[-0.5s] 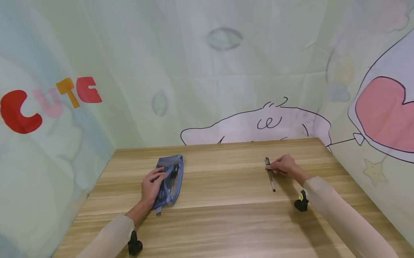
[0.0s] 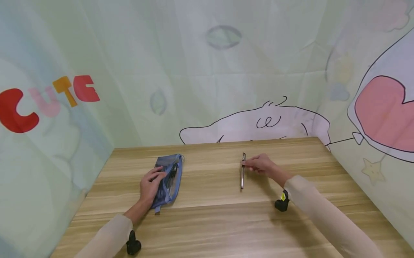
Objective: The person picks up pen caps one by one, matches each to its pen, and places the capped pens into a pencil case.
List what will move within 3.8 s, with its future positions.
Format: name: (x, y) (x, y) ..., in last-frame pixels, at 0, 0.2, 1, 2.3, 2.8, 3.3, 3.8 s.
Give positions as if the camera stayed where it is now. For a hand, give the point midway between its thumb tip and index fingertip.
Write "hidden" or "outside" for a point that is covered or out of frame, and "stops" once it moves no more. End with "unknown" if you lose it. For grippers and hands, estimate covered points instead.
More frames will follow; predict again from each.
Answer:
clear pen with black cap: (243, 171) (230, 172) (189, 171) (174, 180) stops
right hand: (235, 164) (222, 164) (185, 163) (170, 175) (168, 177) (167, 180) (174, 173)

